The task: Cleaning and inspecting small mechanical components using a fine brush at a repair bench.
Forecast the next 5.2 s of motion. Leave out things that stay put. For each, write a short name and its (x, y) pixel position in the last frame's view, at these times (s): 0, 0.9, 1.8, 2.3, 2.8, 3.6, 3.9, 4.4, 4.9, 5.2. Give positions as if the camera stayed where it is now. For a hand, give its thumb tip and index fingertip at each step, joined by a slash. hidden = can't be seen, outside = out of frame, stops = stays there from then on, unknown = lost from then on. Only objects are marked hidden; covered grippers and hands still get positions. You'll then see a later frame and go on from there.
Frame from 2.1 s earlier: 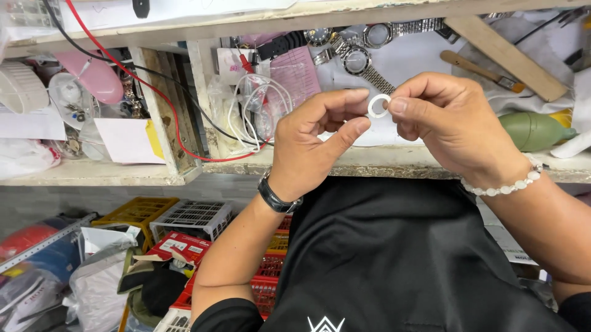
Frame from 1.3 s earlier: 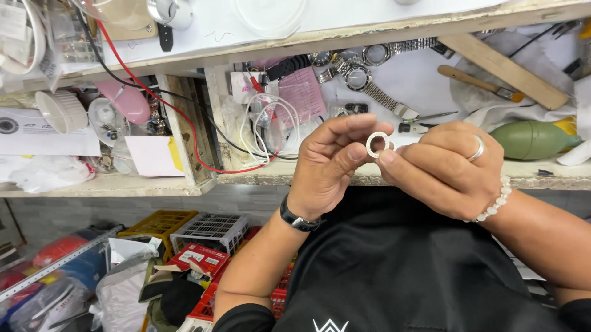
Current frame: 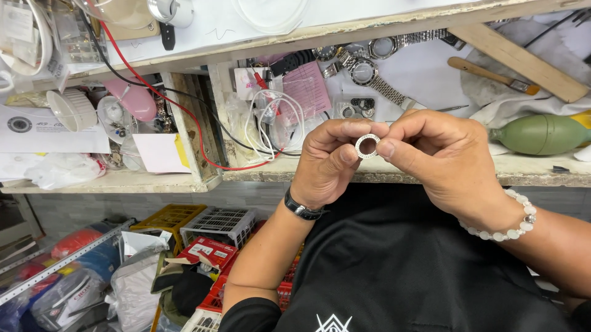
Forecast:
small white watch date ring: (368, 146) (367, 141) (368, 139) (367, 138) (366, 136) (367, 138) (369, 129) stops
left hand: (353, 153)/(364, 130) (367, 145)/(360, 115) (369, 141)/(360, 120) (369, 142)/(361, 125) (368, 141)/(360, 121) (361, 138)/(362, 115) (369, 145)/(359, 110) (369, 145)/(359, 115) (369, 144)/(361, 116) (369, 139)/(362, 115)
right hand: (380, 143)/(385, 148) (377, 142)/(387, 147) (374, 142)/(387, 146) (375, 141)/(387, 145) (373, 142)/(385, 145) (376, 138)/(388, 143) (384, 130)/(389, 138) (388, 129)/(392, 134) (395, 122)/(396, 132) (381, 134)/(392, 135)

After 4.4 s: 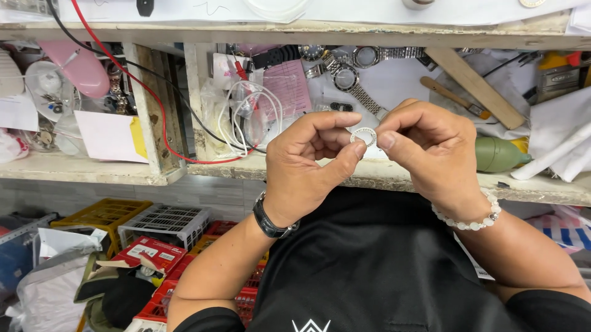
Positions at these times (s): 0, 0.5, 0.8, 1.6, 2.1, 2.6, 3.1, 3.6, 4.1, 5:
left hand: (362, 148)/(355, 118) (362, 147)/(356, 118) (361, 142)/(357, 118) (348, 148)/(359, 121) (347, 147)/(358, 119) (344, 146)/(357, 118) (342, 142)/(356, 114) (338, 137)/(356, 112) stops
right hand: (379, 135)/(382, 139) (386, 129)/(386, 139) (370, 139)/(381, 141) (378, 148)/(376, 148) (388, 143)/(379, 147) (394, 137)/(378, 144) (391, 137)/(376, 142) (377, 149)/(380, 148) stops

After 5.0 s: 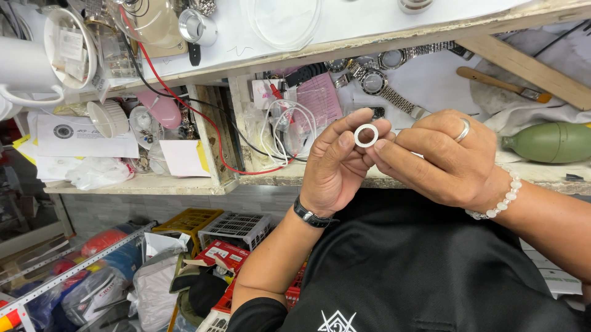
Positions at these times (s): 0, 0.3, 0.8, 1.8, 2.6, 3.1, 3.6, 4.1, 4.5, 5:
small white watch date ring: (366, 136) (365, 134) (374, 134) (355, 130) (336, 129) (322, 123) (290, 106) (288, 104) (295, 102) (293, 102)
small wooden-handled brush: (503, 85) (503, 85) (503, 85) (503, 85) (498, 76) (393, 27) outside (321, 2) (318, 96) (323, 92)
left hand: (351, 138)/(367, 113) (349, 137)/(364, 114) (347, 142)/(364, 105) (343, 141)/(350, 112) (328, 142)/(331, 114) (314, 138)/(316, 108) (284, 122)/(286, 91) (283, 120)/(284, 87) (288, 119)/(291, 86) (287, 119)/(290, 85)
right hand: (377, 148)/(383, 146) (372, 144)/(379, 142) (382, 139)/(391, 137) (418, 120)/(421, 117) (479, 92)/(481, 90) (372, 38)/(369, 11) outside (280, 16)/(288, 4) (286, 101)/(288, 89) (292, 99)/(295, 92)

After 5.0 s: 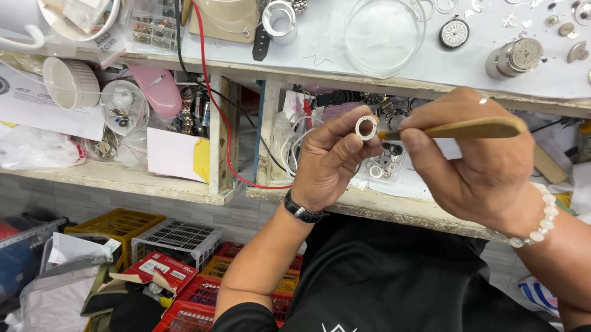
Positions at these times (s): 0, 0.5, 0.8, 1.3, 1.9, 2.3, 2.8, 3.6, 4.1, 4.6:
small white watch date ring: (366, 127) (354, 120) (349, 109) (346, 108) (354, 117) (355, 121) (353, 121) (361, 127) (366, 131) (369, 134)
small wooden-handled brush: (448, 131) (432, 29) (432, 35) (397, 38) (435, 123) (429, 122) (440, 128) (448, 160) (468, 149) (471, 160)
left hand: (356, 143)/(363, 110) (340, 131)/(351, 100) (337, 119)/(347, 91) (334, 117)/(343, 99) (343, 127)/(350, 110) (340, 132)/(350, 114) (340, 131)/(350, 114) (354, 142)/(353, 112) (358, 147)/(357, 113) (361, 150)/(357, 118)
right hand: (410, 130)/(411, 123) (411, 31)/(418, 44) (413, 39)/(417, 52) (378, 45)/(380, 47) (397, 126)/(396, 112) (391, 129)/(387, 113) (394, 132)/(388, 123) (404, 149)/(406, 137) (418, 137)/(419, 125) (418, 155)/(413, 144)

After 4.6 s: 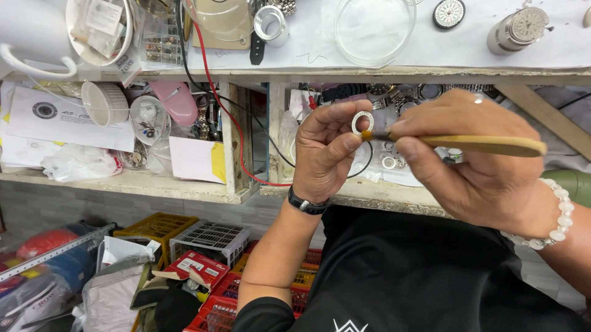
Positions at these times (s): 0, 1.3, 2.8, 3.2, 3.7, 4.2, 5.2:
small white watch date ring: (363, 124) (360, 125) (351, 116) (341, 113) (338, 115) (341, 118) (340, 122)
small wooden-handled brush: (450, 141) (456, 134) (450, 57) (407, 21) (438, 58) (416, 107) (415, 121)
left hand: (356, 141)/(350, 109) (353, 141)/(350, 111) (340, 126)/(343, 100) (335, 127)/(343, 95) (327, 125)/(334, 101) (330, 129)/(333, 110) (326, 129)/(335, 113)
right hand: (402, 140)/(398, 129) (407, 131)/(404, 121) (399, 46)/(412, 55) (377, 29)/(381, 31) (392, 62)/(393, 49) (373, 111)/(374, 99) (371, 125)/(363, 117)

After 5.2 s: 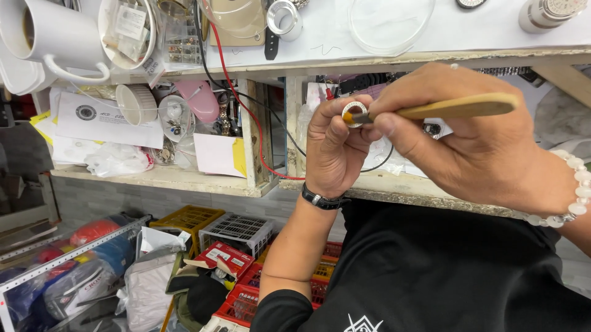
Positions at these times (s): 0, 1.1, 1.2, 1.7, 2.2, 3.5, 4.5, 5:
small white watch date ring: (355, 114) (364, 113) (363, 115) (363, 114) (366, 113) (364, 113) (373, 125) (349, 119)
small wooden-handled brush: (427, 111) (448, 125) (443, 129) (448, 124) (443, 129) (482, 117) (439, 113) (441, 119)
left hand: (340, 122)/(349, 105) (355, 127)/(355, 102) (354, 128)/(353, 102) (356, 128)/(354, 102) (357, 128)/(354, 101) (357, 124)/(357, 101) (363, 146)/(351, 104) (334, 129)/(342, 116)
right hand: (381, 116)/(372, 109) (398, 119)/(401, 112) (397, 130)/(395, 120) (398, 124)/(398, 116) (397, 128)/(398, 123) (420, 108)/(425, 99) (389, 121)/(402, 111) (403, 118)/(405, 106)

